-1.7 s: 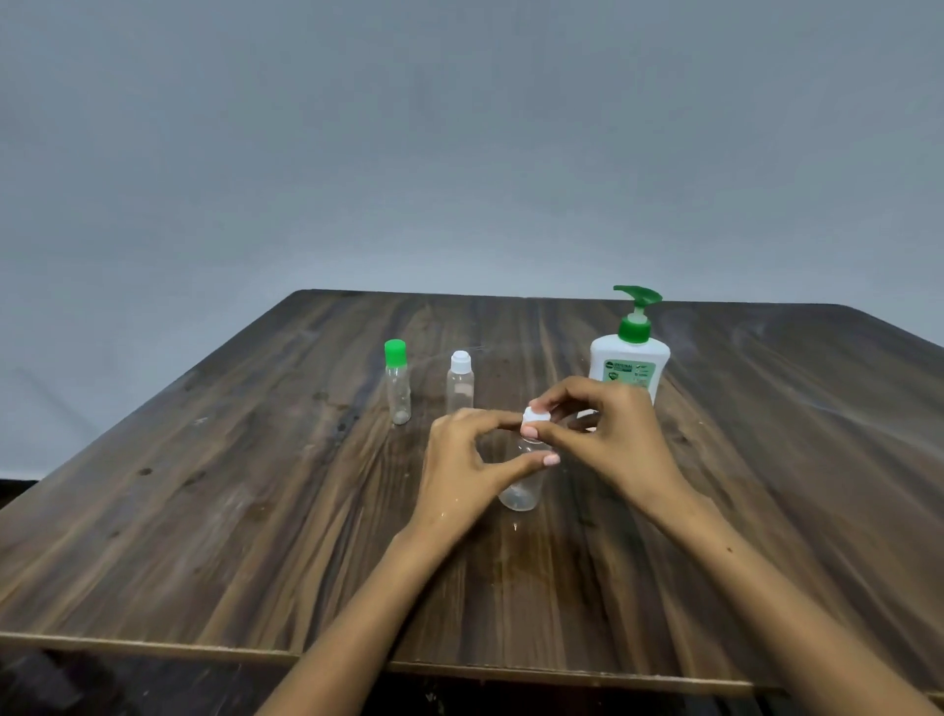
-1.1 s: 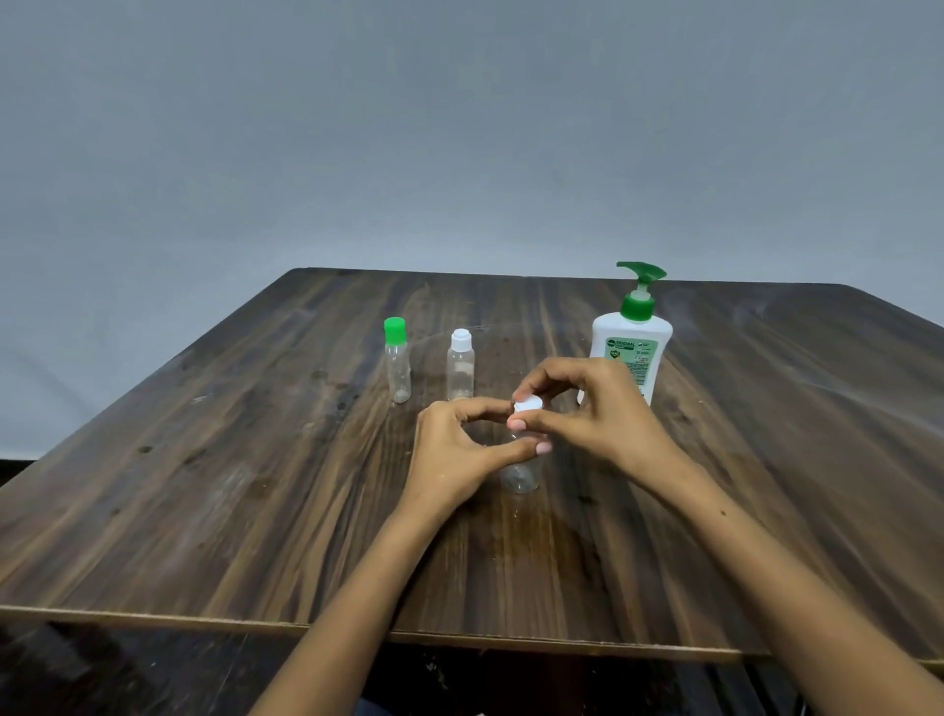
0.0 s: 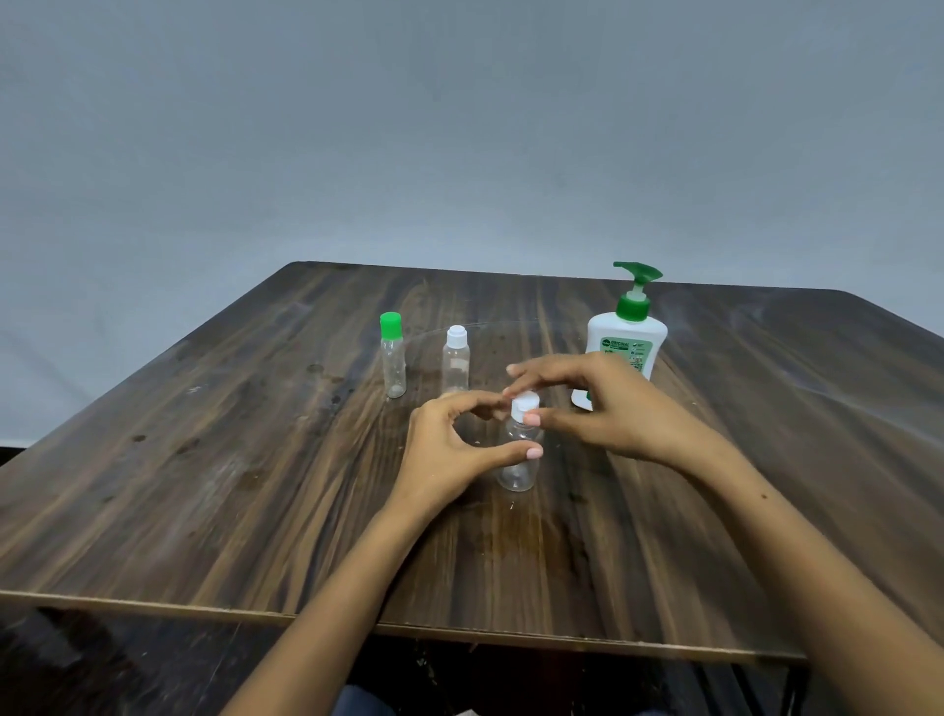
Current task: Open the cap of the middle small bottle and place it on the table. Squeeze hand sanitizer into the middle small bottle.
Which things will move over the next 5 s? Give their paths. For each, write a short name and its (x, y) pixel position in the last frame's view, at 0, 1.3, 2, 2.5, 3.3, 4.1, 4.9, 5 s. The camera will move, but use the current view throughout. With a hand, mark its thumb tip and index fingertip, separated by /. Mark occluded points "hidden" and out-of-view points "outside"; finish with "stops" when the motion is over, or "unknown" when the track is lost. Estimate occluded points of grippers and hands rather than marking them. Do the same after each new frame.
white bottle cap: (525, 406) (524, 402) (530, 392) (643, 481) (631, 511) stops
white sanitizer bottle with green pump: (624, 348) (624, 348) (624, 348) (624, 348) (624, 348) (613, 356) (619, 414) (613, 415)
right hand: (519, 414)/(505, 388) (520, 406)/(497, 377) (522, 401)/(512, 383) (632, 492)/(642, 473) (608, 384)/(660, 335) (586, 338)/(646, 321) (592, 390)/(687, 322) (621, 362)/(691, 295)

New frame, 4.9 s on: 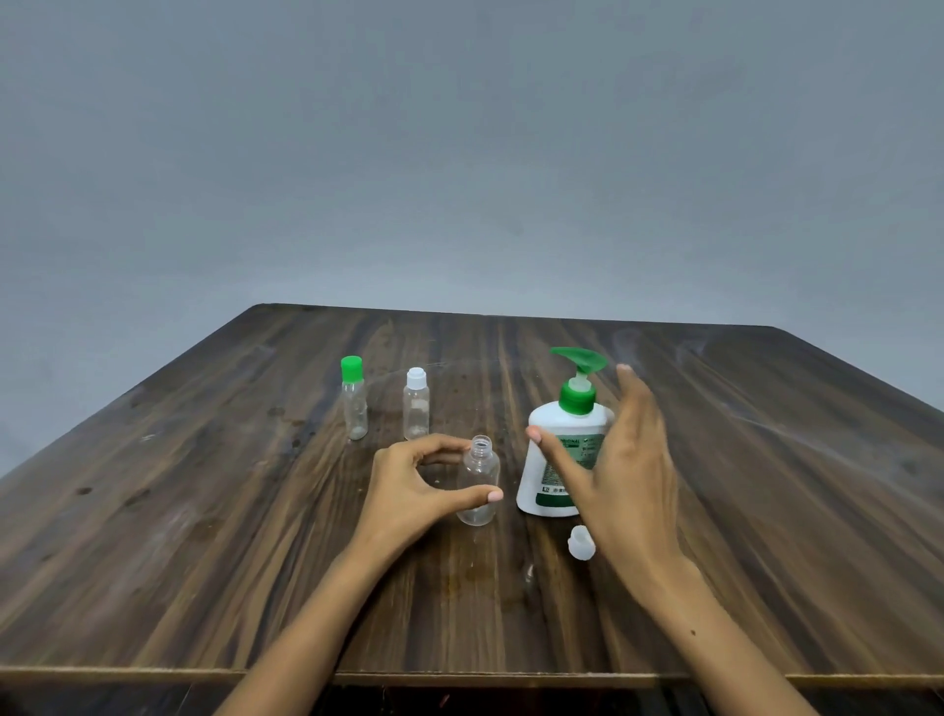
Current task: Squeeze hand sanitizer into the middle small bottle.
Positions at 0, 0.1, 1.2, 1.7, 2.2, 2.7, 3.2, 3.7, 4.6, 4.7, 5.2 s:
small clear plastic bottle: (478, 484) (478, 482) (511, 383) (509, 381) (509, 380) (518, 385) (510, 382) (514, 388) stops
left hand: (502, 494)/(481, 449) (503, 492)/(479, 450) (541, 397)/(522, 357) (538, 397)/(516, 351) (538, 391)/(523, 347) (537, 403)/(524, 347) (535, 401)/(515, 349) (538, 408)/(519, 355) stops
right hand: (536, 428)/(619, 364) (560, 402)/(619, 340) (574, 371)/(558, 331) (563, 371)/(555, 342) (527, 372)/(558, 350) (531, 377)/(551, 343) (542, 366)/(559, 337) (552, 366)/(555, 350) stops

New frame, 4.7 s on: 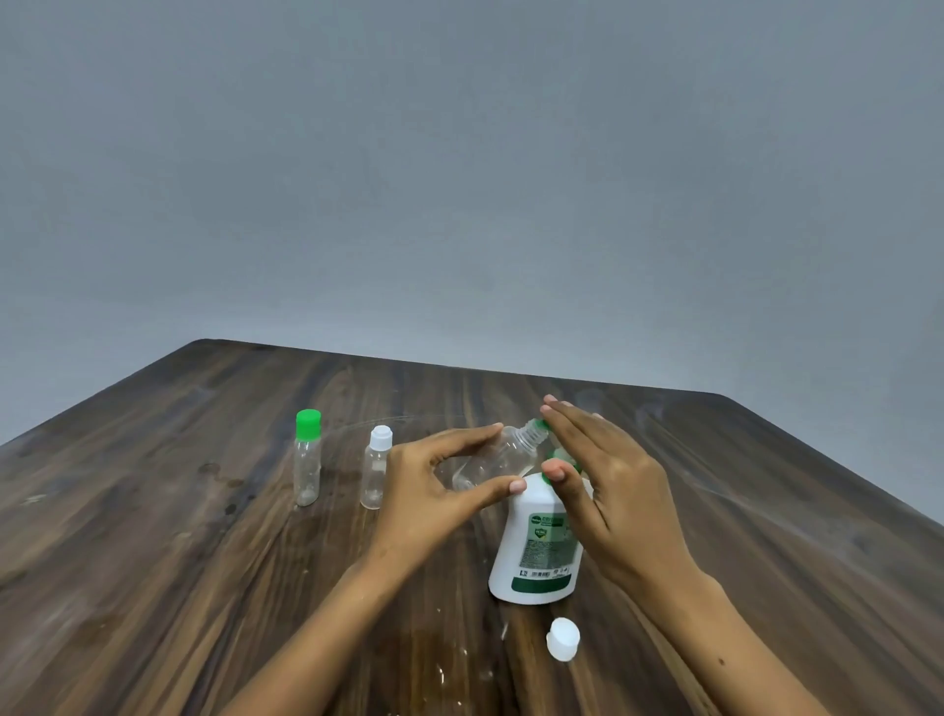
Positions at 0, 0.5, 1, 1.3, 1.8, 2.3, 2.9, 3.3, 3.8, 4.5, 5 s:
right hand: (550, 443)/(540, 407) (546, 442)/(536, 413) (539, 452)/(538, 413) (537, 446)/(537, 418) (533, 450)/(536, 415) (538, 446)/(538, 405) (534, 450)/(532, 420) (556, 436)/(536, 411) (545, 447)/(533, 421) (562, 435)/(535, 403) (516, 463)/(540, 417)

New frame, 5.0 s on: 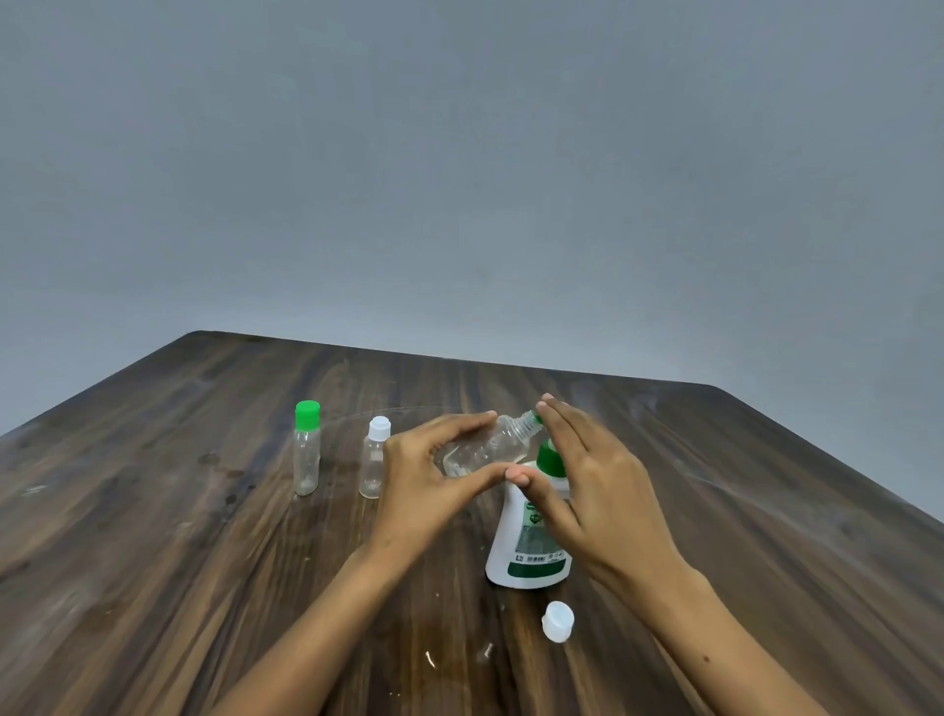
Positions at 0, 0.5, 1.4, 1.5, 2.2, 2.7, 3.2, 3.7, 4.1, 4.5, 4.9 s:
left hand: (519, 468)/(495, 409) (519, 475)/(493, 417) (516, 470)/(489, 426) stops
right hand: (512, 452)/(535, 407) (531, 432)/(530, 413) (549, 425)/(532, 402) (539, 437)/(534, 412) (545, 427)/(534, 410) (540, 432)/(534, 410) (552, 425)/(537, 403) (541, 433)/(536, 399) (538, 432)/(533, 406) (541, 429)/(531, 406) (533, 436)/(532, 408)

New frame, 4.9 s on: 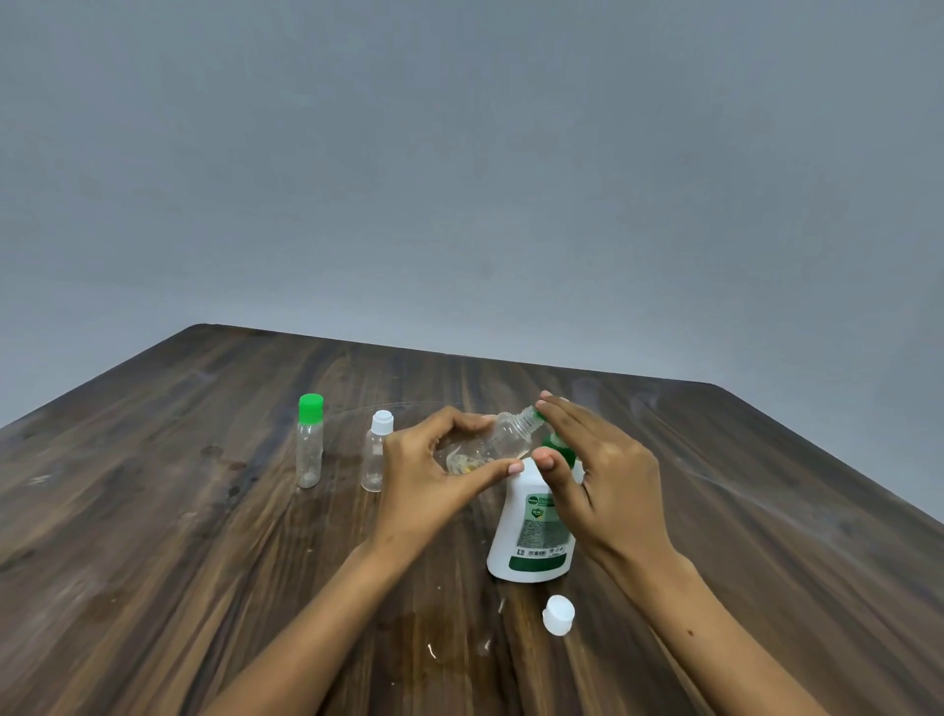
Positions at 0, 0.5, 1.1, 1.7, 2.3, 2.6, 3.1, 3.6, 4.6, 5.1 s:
right hand: (538, 430)/(535, 403) (549, 425)/(538, 403) (542, 418)/(533, 403) (555, 417)/(533, 401) (544, 418)/(529, 400) (549, 424)/(531, 395) (535, 428)/(529, 399) (520, 441)/(533, 403) (528, 437)/(534, 402) (539, 429)/(531, 398)

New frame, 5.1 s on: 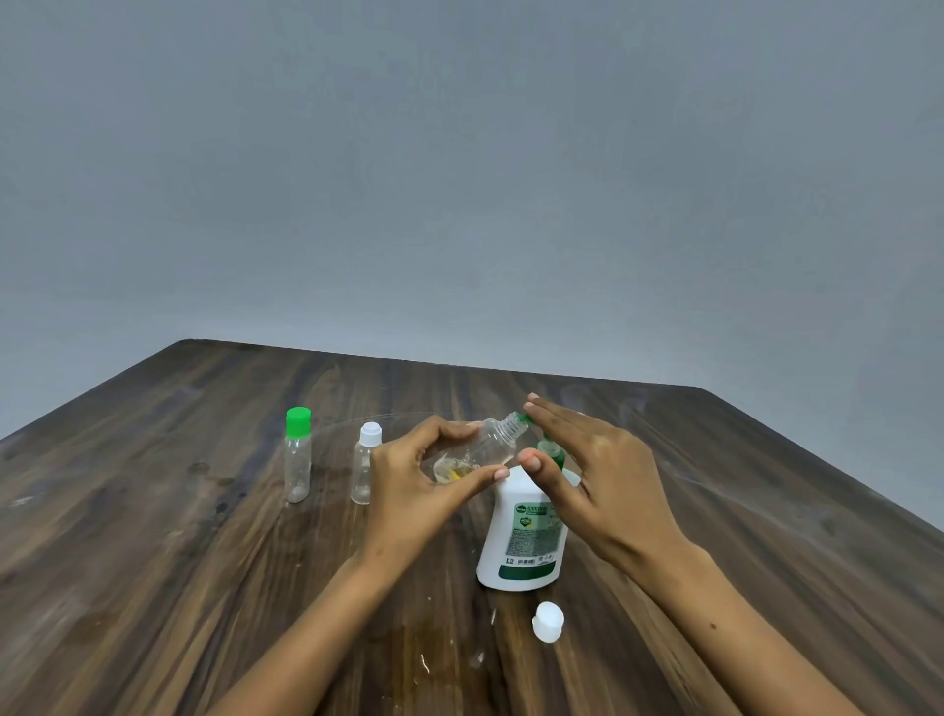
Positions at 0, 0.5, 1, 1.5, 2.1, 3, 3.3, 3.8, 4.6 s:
right hand: (522, 437)/(516, 407) (526, 439)/(515, 406) (510, 445)/(516, 411) (518, 442)/(515, 414) (526, 442)/(512, 404) (540, 436)/(516, 408) (536, 448)/(514, 411) (532, 461)/(518, 403) (526, 444)/(514, 414)

